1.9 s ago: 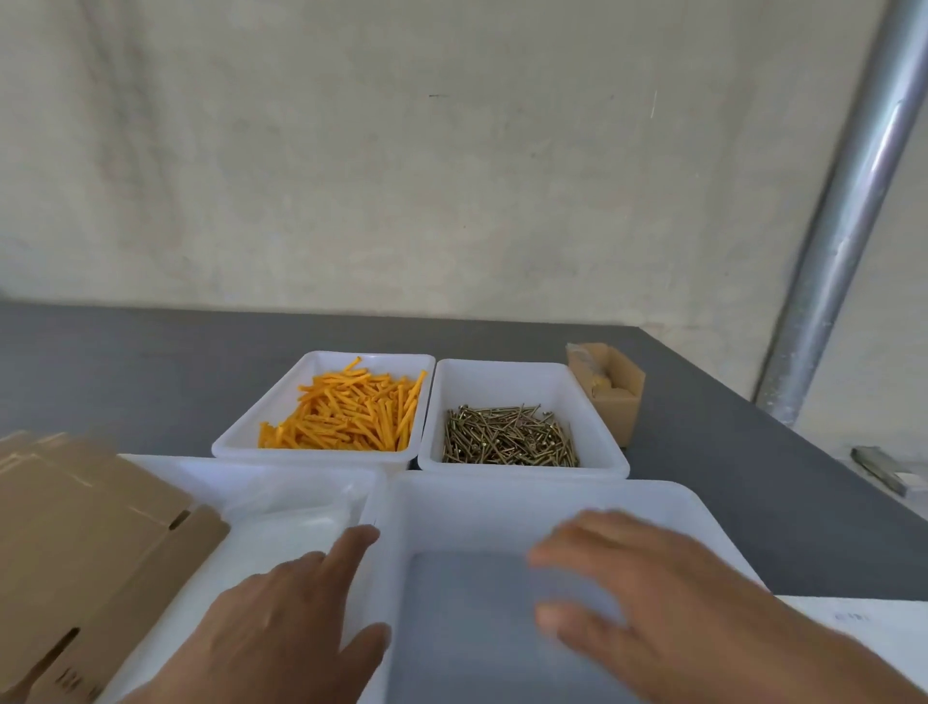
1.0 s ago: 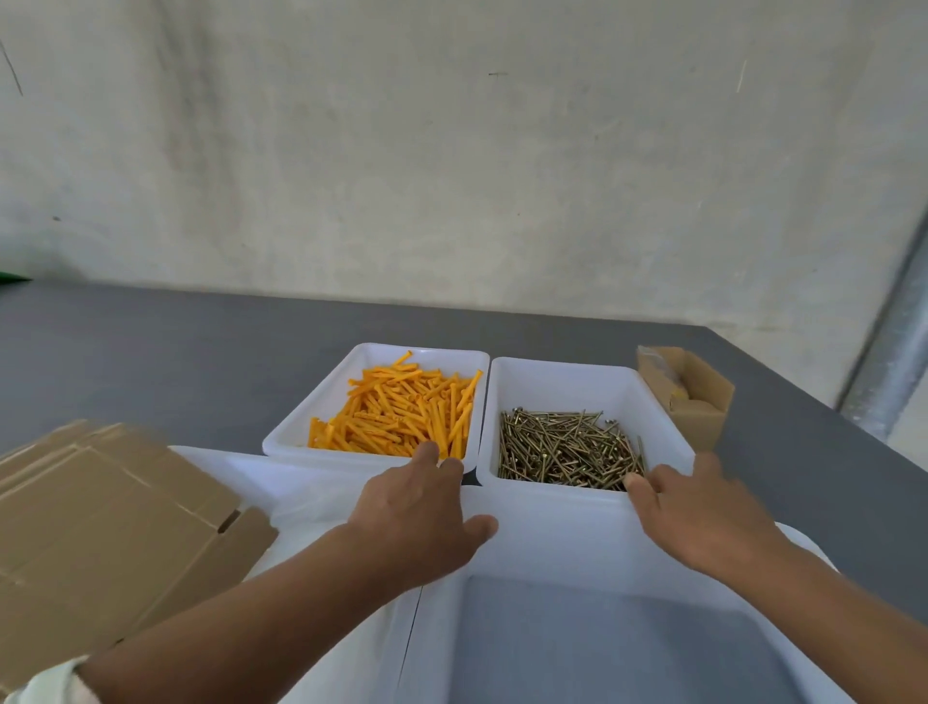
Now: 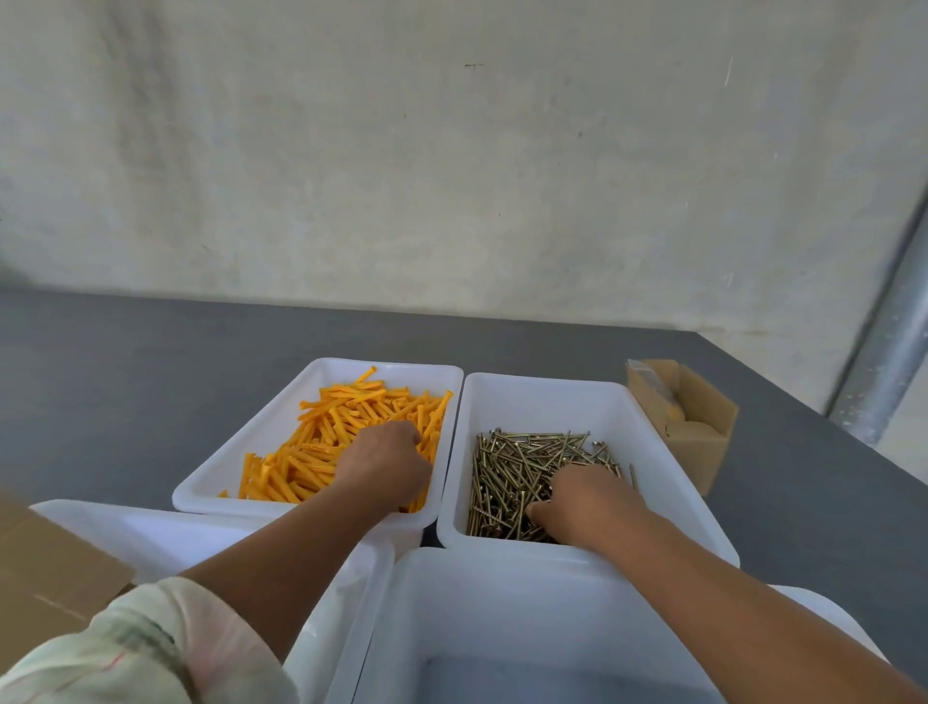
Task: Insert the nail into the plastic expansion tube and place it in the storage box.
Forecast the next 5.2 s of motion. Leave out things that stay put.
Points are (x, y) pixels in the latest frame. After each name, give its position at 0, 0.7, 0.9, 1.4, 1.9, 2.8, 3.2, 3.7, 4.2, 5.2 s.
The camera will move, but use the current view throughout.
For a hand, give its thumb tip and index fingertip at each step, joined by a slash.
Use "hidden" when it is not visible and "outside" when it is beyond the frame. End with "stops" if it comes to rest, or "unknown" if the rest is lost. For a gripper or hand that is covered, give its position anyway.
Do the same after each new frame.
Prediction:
yellow plastic expansion tube: hidden (404, 386) (407, 403) (412, 451) (418, 458) (444, 473) (470, 490) (488, 506) outside outside
metal nail: hidden hidden (539, 442) (527, 474) (500, 499) (521, 511) (538, 528) (540, 541) outside outside
left hand: (416, 453)/(421, 437) (410, 383)/(408, 394) (397, 382)/(404, 391) (414, 444)/(415, 450) (413, 445)/(417, 442) (437, 453)/(411, 446) (469, 471)/(436, 458) (491, 485)/(456, 468) (400, 440)/(390, 451) (389, 459)/(389, 433)
right hand: (534, 502)/(561, 517) (556, 477)/(565, 498) (552, 453)/(573, 489) (559, 481)/(565, 509) (536, 499)/(549, 536) (545, 512)/(554, 541) (546, 521)/(532, 516) (530, 542)/(531, 552) outside (574, 514)/(581, 521)

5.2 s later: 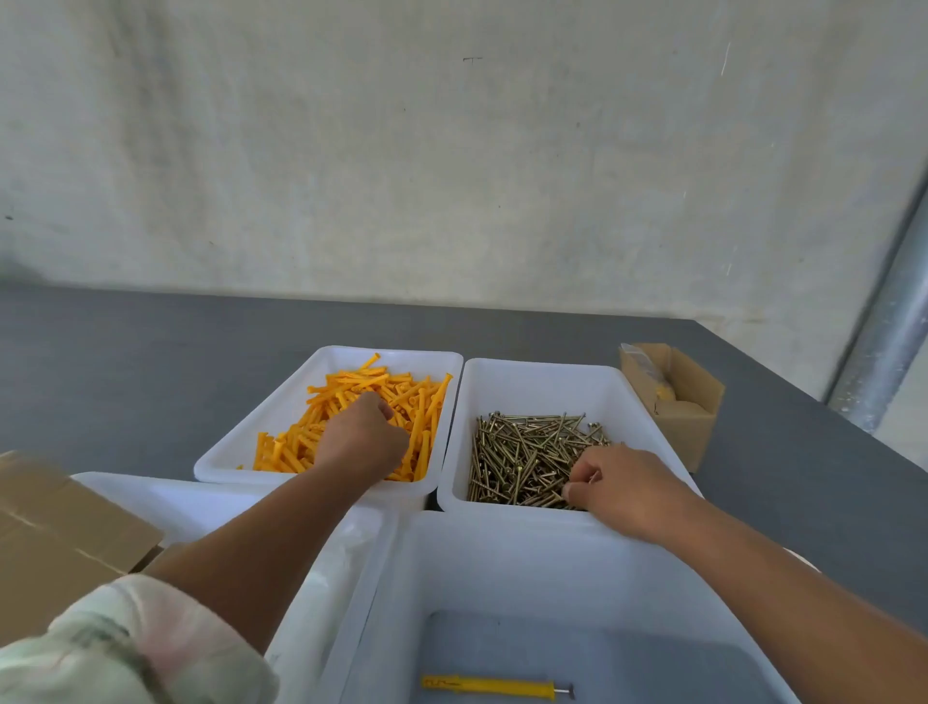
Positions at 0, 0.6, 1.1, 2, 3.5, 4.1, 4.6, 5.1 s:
yellow plastic expansion tube: hidden hidden (438, 405) (420, 403) (512, 574) (532, 594) (498, 656) (494, 672)
metal nail: hidden hidden hidden (563, 469) (576, 484) (571, 576) (563, 647) (570, 682)
left hand: (390, 435)/(391, 412) (427, 402)/(430, 359) (423, 433)/(414, 442) (427, 394)/(444, 404) (531, 565)/(561, 506) (525, 597)/(537, 581) (482, 501)/(508, 496) (440, 490)/(424, 458)
right hand: (563, 484)/(569, 490) (557, 490)/(551, 493) (566, 484)/(553, 490) (579, 437)/(575, 439) (596, 449)/(587, 448) (564, 569)/(551, 581) (562, 634)/(556, 645) (536, 586)/(561, 608)

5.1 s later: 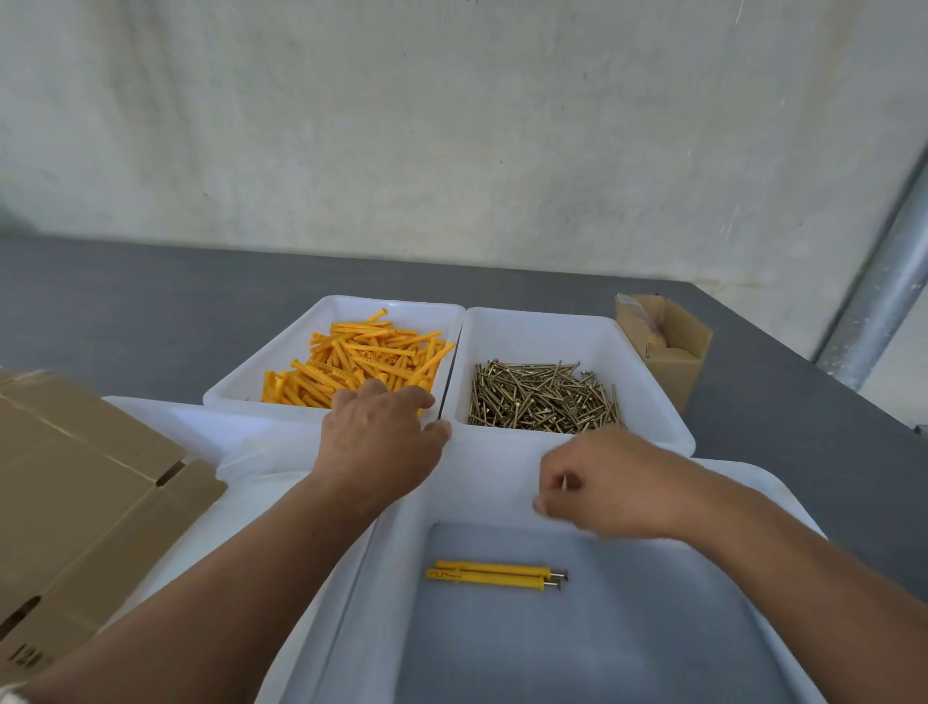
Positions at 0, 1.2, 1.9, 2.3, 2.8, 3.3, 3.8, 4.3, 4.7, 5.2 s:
yellow plastic expansion tube: hidden hidden (464, 418) (474, 423) (456, 401) (450, 390) (452, 386) (476, 408) (493, 532) (492, 556)
metal nail: hidden hidden (566, 376) (564, 396) (550, 398) (543, 384) (526, 397) (525, 435) (548, 536) (550, 560)
left hand: (445, 415)/(430, 389) (423, 369)/(430, 383) (441, 336)/(457, 377) (457, 383)/(467, 379) (425, 380)/(435, 370) (426, 378)/(432, 375) (425, 369)/(431, 370) (457, 382)/(457, 383) (430, 375)/(425, 376) (405, 381)/(416, 377)
right hand: (533, 496)/(554, 514) (577, 418)/(584, 425) (570, 383)/(558, 362) (552, 392)/(567, 327) (564, 374)/(576, 359) (583, 356)/(582, 361) (540, 388)/(550, 414) (520, 432)/(518, 442) (550, 528)/(547, 540) (534, 547)/(533, 552)

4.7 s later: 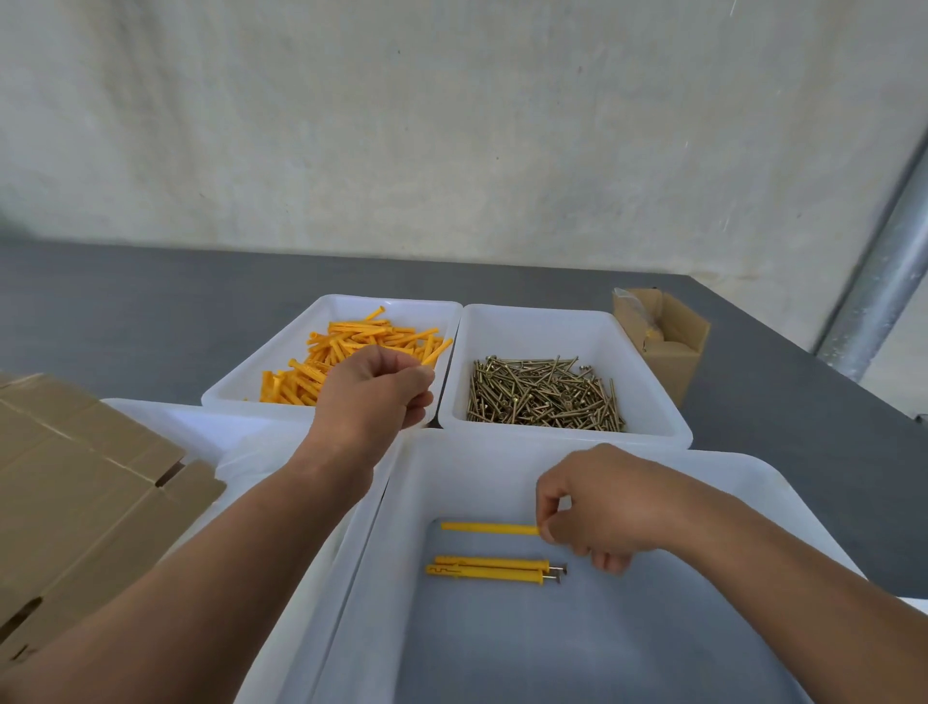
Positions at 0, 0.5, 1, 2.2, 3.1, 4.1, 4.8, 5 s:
yellow plastic expansion tube: (492, 528) (490, 552) (482, 566) (488, 585) stops
metal nail: (545, 531) (548, 555) hidden (556, 582) stops
yellow plastic expansion tube: hidden hidden hidden hidden (381, 338) (497, 467) (514, 464) (523, 480)
metal nail: hidden hidden hidden hidden (556, 401) (571, 385) (553, 436) (555, 459)
left hand: (426, 373)/(420, 374) (401, 379)/(412, 375) (403, 386)/(403, 369) (387, 394)/(386, 399) (390, 323)/(374, 322) (513, 464)/(541, 430) (513, 474)/(534, 458) (511, 486)/(533, 477)
right hand: (548, 523)/(545, 534) (532, 542)/(532, 548) (507, 575)/(489, 556) (558, 424)/(569, 438) (581, 380)/(580, 372) (610, 356)/(611, 337) (559, 427)/(556, 427) (556, 452)/(552, 452)

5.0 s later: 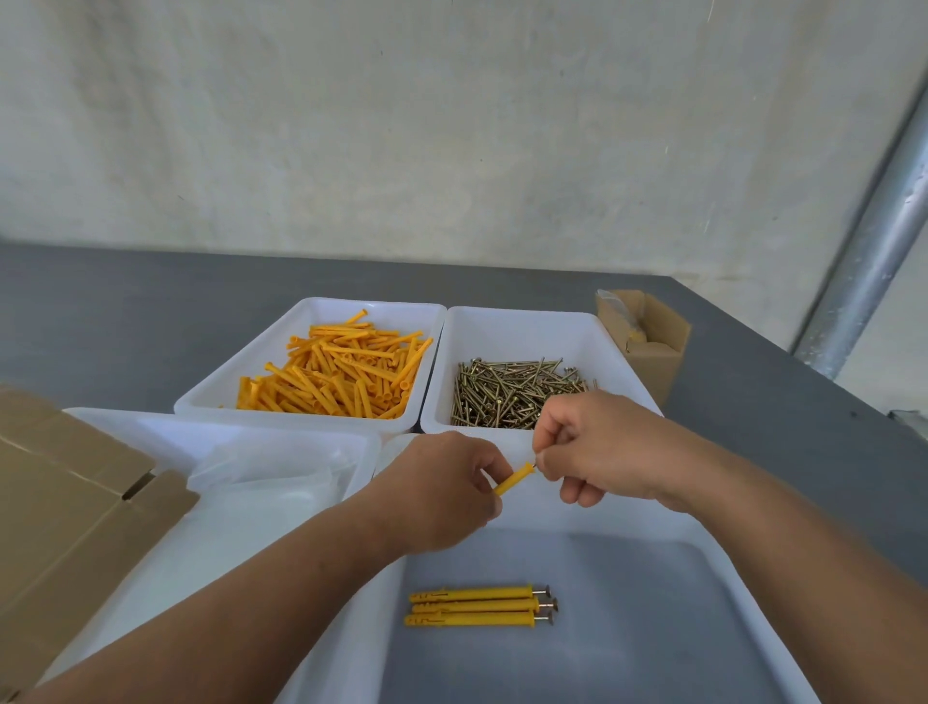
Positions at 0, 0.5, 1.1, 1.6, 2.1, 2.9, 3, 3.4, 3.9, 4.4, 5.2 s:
yellow plastic expansion tube: (506, 485) (499, 558) (470, 559) stops
metal nail: (538, 463) (544, 552) (534, 552) stops
yellow plastic expansion tube: hidden hidden hidden hidden hidden hidden hidden hidden (385, 335) (418, 354) (437, 370)
metal nail: hidden hidden hidden hidden hidden hidden hidden (548, 377) (546, 354) (482, 380) (491, 405)
left hand: (494, 491)/(517, 482) (486, 545)/(513, 537) (515, 530)/(531, 520) (404, 391)/(398, 395) (412, 384)/(381, 425) (382, 385)/(394, 396) (394, 386)/(400, 398) (407, 418)/(410, 408) (360, 295)/(378, 312) (376, 320)/(397, 335) (402, 329)/(423, 346)
right hand: (539, 456)/(535, 456) (552, 541)/(535, 552) (531, 528)/(533, 538) (545, 397)/(577, 442) (533, 403)/(534, 430) (530, 407)/(558, 435) (524, 410)/(539, 424) (541, 375)/(522, 377) (540, 332)/(534, 348) (487, 388)/(475, 401) (487, 403)/(481, 414)

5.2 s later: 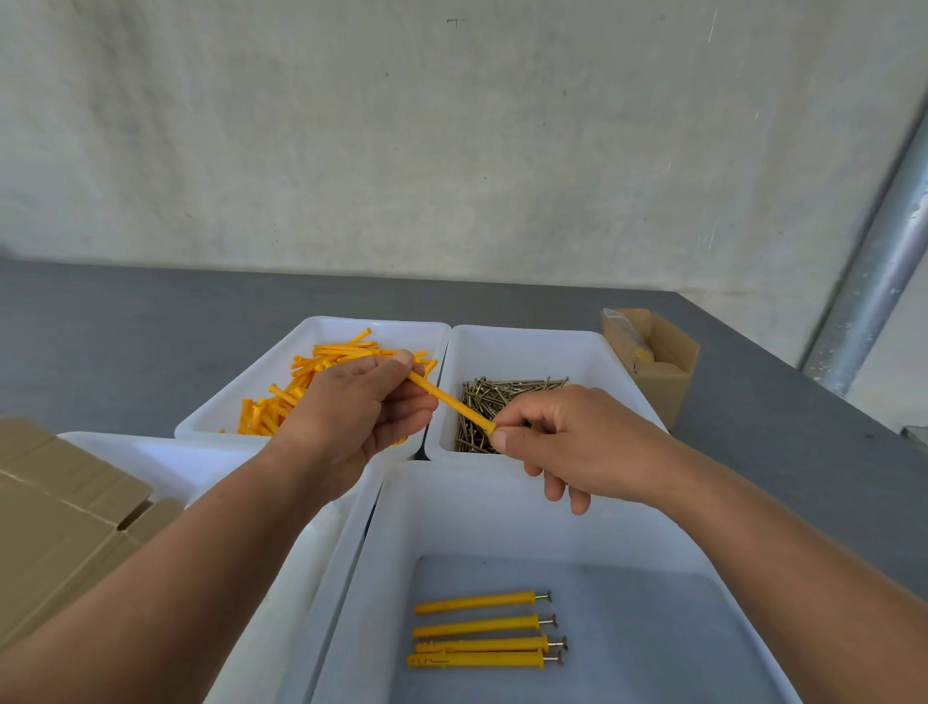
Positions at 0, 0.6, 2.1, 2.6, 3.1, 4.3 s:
yellow plastic expansion tube: (442, 396) (480, 449) (481, 625) stops
metal nail: (497, 433) (547, 492) (554, 622) stops
left hand: (407, 354)/(427, 371) (454, 380)/(464, 400) (396, 413)/(362, 447) (392, 416)/(366, 442) (388, 411)/(356, 452) (399, 354)/(406, 354)
right hand: (493, 430)/(487, 442) (486, 455)/(491, 471) (464, 487)/(496, 500) (528, 420)/(562, 464) (531, 423)/(567, 466) (542, 381)/(533, 355)

